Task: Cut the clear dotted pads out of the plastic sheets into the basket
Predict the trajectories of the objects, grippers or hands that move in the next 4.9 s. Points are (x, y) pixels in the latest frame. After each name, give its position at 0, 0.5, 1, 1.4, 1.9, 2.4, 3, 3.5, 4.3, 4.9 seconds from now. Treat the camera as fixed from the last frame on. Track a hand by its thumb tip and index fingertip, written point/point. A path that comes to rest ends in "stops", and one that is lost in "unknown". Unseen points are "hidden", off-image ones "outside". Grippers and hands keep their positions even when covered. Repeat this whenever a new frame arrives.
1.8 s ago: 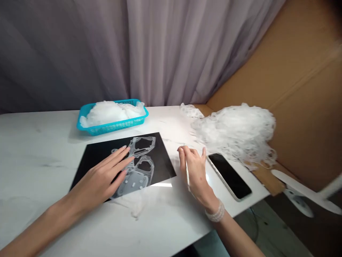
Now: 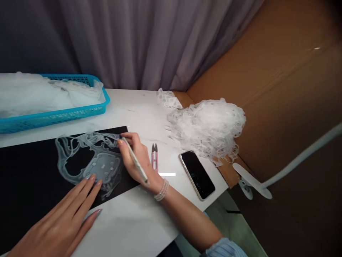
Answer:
white craft knife: (134, 159) (118, 189) (110, 204) (112, 213) (108, 222) (151, 152) (102, 191) (126, 160) (110, 187) (149, 158)
clear plastic sheet remnant: (90, 158) (92, 154) (91, 154) (92, 155) (94, 153) (78, 161) (57, 161) (85, 157) (81, 152) (81, 152)
clear dotted pad: (103, 168) (103, 168) (103, 168) (103, 168) (103, 168) (155, 137) (119, 183) (116, 180) (129, 165) (121, 168)
right hand: (120, 141)/(120, 134) (94, 183)/(86, 177) (91, 190)/(76, 189) (99, 192)/(79, 194) (96, 188)/(80, 187) (132, 144)/(126, 137) (70, 186)/(89, 181) (110, 148)/(120, 152) (80, 174)/(104, 176) (132, 134)/(134, 149)

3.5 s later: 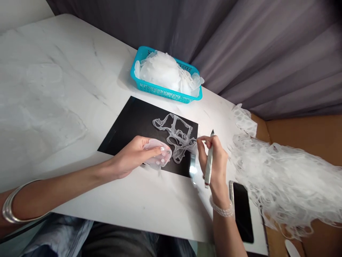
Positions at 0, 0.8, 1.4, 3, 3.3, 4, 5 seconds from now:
white craft knife: (209, 160) (212, 179) (241, 177) outside (320, 184) (203, 175) (170, 175)
clear plastic sheet remnant: (175, 134) (177, 130) (177, 130) outside hidden hidden hidden
clear plastic sheet of pads: hidden hidden hidden hidden hidden (26, 126) (34, 140)
clear dotted pad: (157, 153) (171, 149) (165, 146) hidden hidden hidden hidden
left hand: (167, 149)/(170, 155) (163, 142)/(170, 136) (153, 129)/(168, 134) unknown
right hand: (199, 141)/(208, 150) (186, 151)/(203, 166) (232, 146)/(222, 157) outside unknown

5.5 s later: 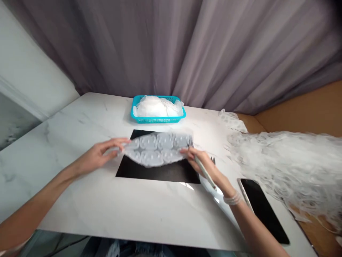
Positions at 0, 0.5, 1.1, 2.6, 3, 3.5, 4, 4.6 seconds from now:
white craft knife: (204, 171) (209, 163) (183, 154) (218, 160) (204, 151) (204, 145) (206, 138) (214, 160)
clear plastic sheet of pads: (158, 149) (157, 160) (149, 165) (151, 160) (153, 157) (157, 155) (159, 145) (159, 145)
clear dotted pad: hidden (179, 142) (179, 142) (194, 139) (176, 154) (170, 141) (179, 133) (169, 96)
left hand: (121, 150)/(123, 153) (165, 155)/(171, 150) (167, 153)/(171, 147) (174, 136)/(178, 142) (182, 149)/(184, 149) (173, 130)/(177, 130) (165, 123)/(173, 128) (173, 104)/(179, 93)
right hand: (189, 157)/(195, 160) (195, 145)/(190, 145) (172, 143)/(172, 146) (199, 141)/(192, 137) (192, 139)/(197, 148) (195, 135)/(203, 139) (185, 127)/(197, 132) (205, 142)/(192, 149)

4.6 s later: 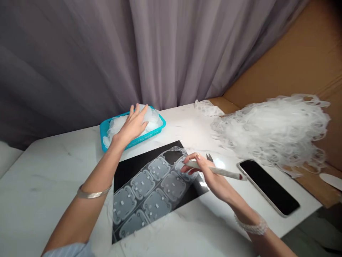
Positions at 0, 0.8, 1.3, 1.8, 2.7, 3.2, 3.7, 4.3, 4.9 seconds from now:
white craft knife: (215, 170) (201, 193) (200, 205) (213, 205) (250, 207) (218, 208) (226, 195) (202, 187) (220, 178)
clear dotted pad: hidden (184, 167) (184, 167) (181, 172) (175, 182) (180, 170) hidden hidden hidden
left hand: (148, 120)/(149, 106) (177, 192)/(181, 178) (177, 192)/(181, 178) (174, 192)/(181, 179) (159, 164)/(180, 170) (160, 166)/(174, 168) unknown
right hand: (198, 154)/(188, 165) (184, 179)/(182, 183) (186, 182)/(181, 184) unknown

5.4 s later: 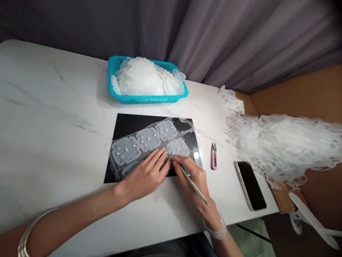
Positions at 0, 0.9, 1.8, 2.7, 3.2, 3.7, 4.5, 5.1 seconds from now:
white craft knife: (192, 183) (182, 189) (242, 213) (222, 178) (219, 193) (232, 183) (180, 153) (176, 160)
clear plastic sheet of pads: (150, 148) (147, 149) (159, 144) (159, 144) (159, 144) (159, 144) (153, 153) (154, 151)
clear dotted pad: (178, 148) (178, 148) (171, 164) (174, 162) (169, 157) hidden hidden hidden
left hand: (164, 170)/(170, 158) (164, 171)/(169, 159) (178, 155)/(179, 154) (174, 150)/(180, 149) (163, 136)/(179, 148) unknown
right hand: (176, 165)/(171, 161) (173, 162)/(164, 153) (235, 189)/(196, 170) (195, 156)/(210, 166) (195, 164)/(205, 178) (224, 156)/(205, 153) (168, 138)/(166, 140) (167, 140)/(159, 134)

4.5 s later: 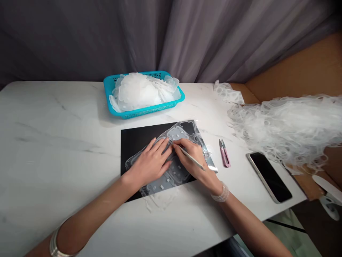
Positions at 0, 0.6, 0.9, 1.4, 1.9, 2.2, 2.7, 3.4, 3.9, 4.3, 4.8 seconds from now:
white craft knife: (190, 157) (187, 165) (257, 135) (263, 190) (213, 144) (225, 136) (213, 156) (219, 158) (197, 130) (228, 172) (206, 201)
clear plastic sheet of pads: (163, 163) (163, 161) (169, 163) (179, 169) (177, 166) (183, 169) (183, 169) (183, 169) (175, 163) (170, 155) (169, 155)
clear dotted pad: (177, 134) (177, 134) (213, 125) (175, 151) (168, 139) (163, 136) (173, 125) (138, 85) hidden hidden hidden
left hand: (171, 161)/(174, 147) (171, 160)/(173, 146) (171, 160)/(174, 146) (192, 143)/(190, 146) (178, 136)/(179, 131) (172, 123)/(174, 123) (160, 122)/(173, 125) (159, 109)/(156, 80) (177, 153)/(181, 138) (178, 183)/(179, 165) (178, 185)/(180, 169)
right hand: (175, 144)/(173, 147) (175, 147)/(165, 141) (228, 126)/(226, 123) (230, 155)/(198, 149) (202, 131)/(210, 136) (202, 126)/(215, 132) (191, 139)/(204, 149) (202, 144)/(214, 152) (199, 120)/(198, 118) (208, 154)/(201, 143) (188, 179)/(179, 173)

